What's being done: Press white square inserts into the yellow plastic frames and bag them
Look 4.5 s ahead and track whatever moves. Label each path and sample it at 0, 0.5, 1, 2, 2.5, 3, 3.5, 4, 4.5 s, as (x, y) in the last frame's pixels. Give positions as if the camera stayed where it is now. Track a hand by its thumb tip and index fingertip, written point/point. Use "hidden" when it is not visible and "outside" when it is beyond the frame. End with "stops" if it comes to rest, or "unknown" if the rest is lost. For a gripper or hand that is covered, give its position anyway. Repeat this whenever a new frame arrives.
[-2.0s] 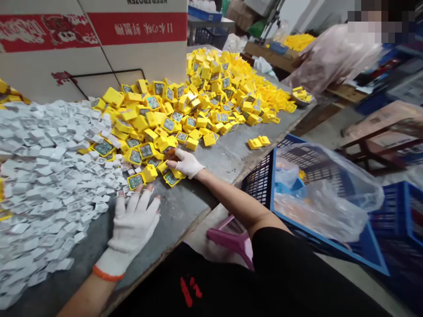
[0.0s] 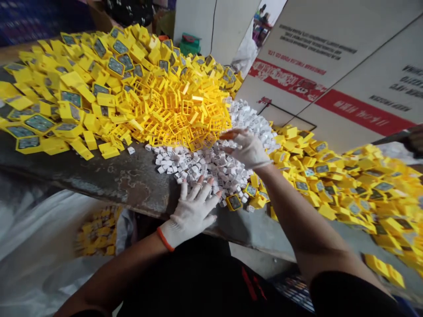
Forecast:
yellow four-slot plastic frame: hidden hidden (218, 202) (216, 235) (224, 238) (202, 232) (213, 250) (199, 236) (203, 234)
white square insert: hidden hidden hidden hidden (224, 244) (199, 237) (214, 257) (196, 241) (201, 240)
left hand: (213, 215)/(219, 194) (207, 213)/(215, 200) (207, 208)/(206, 196) (220, 227)/(209, 230) (229, 237)/(218, 224) (202, 221)/(198, 222) (217, 248)/(206, 235) (200, 228)/(193, 226) (205, 226)/(197, 223)
right hand: (217, 146)/(214, 139) (207, 144)/(198, 141) (217, 202)/(219, 195) (226, 203)/(217, 198) (229, 254)/(220, 247) (215, 199)/(210, 198) (213, 241)/(207, 236) (216, 201)/(211, 200) (212, 216)/(208, 213)

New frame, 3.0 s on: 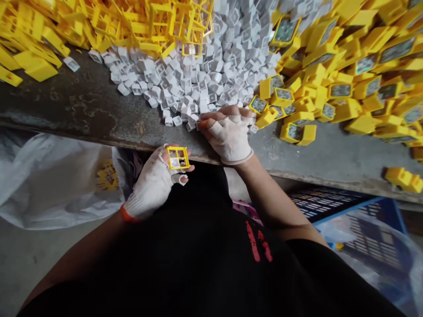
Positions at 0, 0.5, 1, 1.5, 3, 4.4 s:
yellow four-slot plastic frame: (178, 158) (186, 171) (174, 161) (179, 159) (186, 174) (197, 168)
white square insert: (174, 163) (187, 177) (170, 167) (176, 165) hidden (191, 172)
white square insert: hidden hidden (177, 156) (182, 155) hidden (202, 165)
white square insert: hidden hidden hidden (196, 144) hidden (193, 162)
left hand: (174, 144)/(175, 148) (186, 167)/(182, 159) (171, 152)/(169, 153) (177, 149)/(174, 150) (191, 167)/(190, 160) (194, 159)/(192, 160)
right hand: (201, 125)/(197, 126) (194, 165)/(189, 162) (202, 126)/(198, 129) (194, 142)/(191, 141) (187, 172)/(181, 169) (250, 148)/(236, 142)

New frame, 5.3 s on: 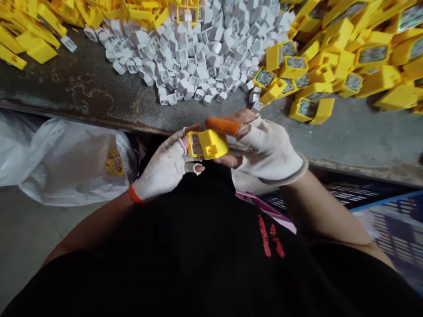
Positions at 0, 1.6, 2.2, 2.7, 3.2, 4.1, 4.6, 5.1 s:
yellow four-slot plastic frame: hidden hidden hidden (160, 72) (183, 137) (195, 136) (200, 146) (193, 152)
yellow plastic housing: (213, 144) hidden (80, 163) hidden hidden hidden hidden hidden
white square insert: hidden hidden hidden hidden hidden (227, 109) (199, 137) (189, 145)
left hand: (191, 133)/(199, 128) (192, 124)/(213, 140) (86, 151)/(88, 145) (113, 121)/(128, 111) (181, 127)/(184, 124) (192, 128)/(192, 129) (199, 142)/(203, 137) (192, 147)/(197, 142)

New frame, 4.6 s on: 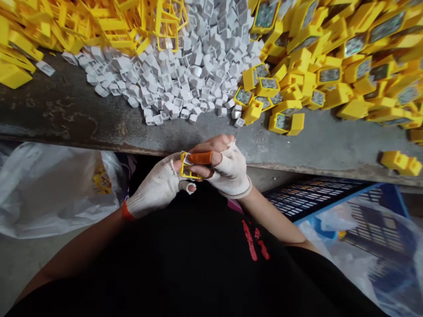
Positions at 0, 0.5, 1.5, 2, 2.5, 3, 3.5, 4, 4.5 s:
yellow four-slot plastic frame: (190, 166) (183, 173) (176, 159) (186, 159) (187, 162) (192, 167) (196, 162) stops
white square insert: (188, 160) (179, 166) (171, 154) (182, 154) (182, 157) (189, 160) (191, 157) (188, 155) (192, 156)
white square insert: hidden hidden (193, 143) (191, 163) (191, 166) (197, 172) (202, 165) (197, 163) hidden
white square insert: hidden hidden hidden hidden (209, 140) (197, 161) (199, 156) (195, 154) hidden
white square insert: hidden hidden hidden hidden hidden hidden hidden (237, 121) (202, 162)
left hand: (189, 163)/(192, 157) (182, 168)/(187, 163) (172, 152)/(170, 150) (183, 156)/(183, 152) (183, 154)/(183, 153) (191, 161)/(188, 156) (199, 163)/(192, 152) (194, 157)/(189, 148) (196, 161)/(190, 148)
right hand: (189, 170)/(185, 161) (187, 157)/(180, 149) (190, 146)/(188, 145) (225, 127)/(223, 125) (200, 142)/(202, 134) (199, 170)/(194, 159) (235, 132)/(227, 124) (232, 124)/(240, 121) (205, 168)/(201, 160)

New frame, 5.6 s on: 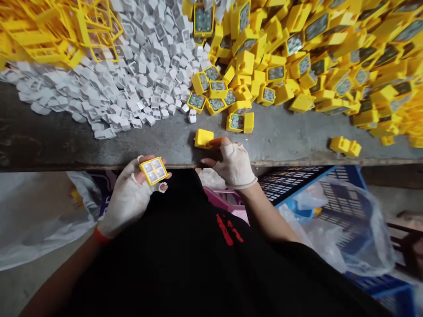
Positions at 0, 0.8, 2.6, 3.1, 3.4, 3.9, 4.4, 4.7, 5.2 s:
yellow four-slot plastic frame: (154, 171) (121, 190) hidden hidden hidden hidden hidden hidden hidden
yellow four-slot plastic frame: hidden hidden hidden hidden hidden hidden (119, 176) (126, 169) (150, 166)
yellow plastic housing: (204, 138) (124, 191) (63, 223) hidden hidden hidden hidden hidden hidden
white square insert: (192, 117) (192, 117) (192, 117) (192, 117) (192, 117) (192, 117) (192, 117) (192, 117) (160, 163)
left hand: (154, 167)/(151, 159) (115, 185)/(123, 172) (70, 178)/(91, 154) unknown
right hand: (198, 158)/(206, 145) (132, 200)/(116, 175) (69, 211)/(52, 180) outside unknown

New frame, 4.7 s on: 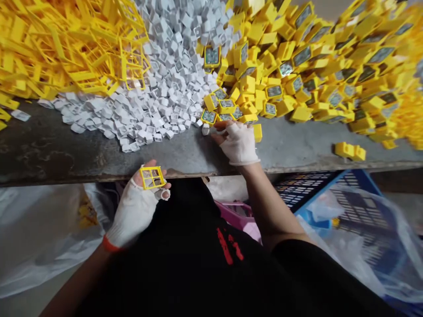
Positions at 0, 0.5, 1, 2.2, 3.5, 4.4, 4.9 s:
yellow four-slot plastic frame: (153, 177) (174, 174) (168, 177) (172, 186) (154, 183) (180, 196) (168, 182)
white square insert: (206, 129) (186, 170) (165, 182) (169, 192) (150, 190) (174, 200) (163, 188)
white square insert: hidden hidden hidden hidden (148, 180) (178, 190) (163, 177)
white square insert: hidden hidden hidden hidden (159, 185) (184, 202) (173, 187)
white square insert: hidden hidden hidden hidden (175, 143) (173, 163) (172, 177)
left hand: (140, 169)/(153, 162) (165, 169)/(170, 161) (163, 170)/(166, 165) (171, 180)/(173, 175) (147, 176)/(150, 174) (176, 185)/(179, 184) (167, 181)/(165, 172)
right hand: (209, 134)/(210, 128) (189, 170)/(185, 165) (207, 133)/(207, 131) (173, 182)/(169, 176) (173, 145)/(170, 142) (192, 197)/(184, 197) (213, 110)/(208, 95)

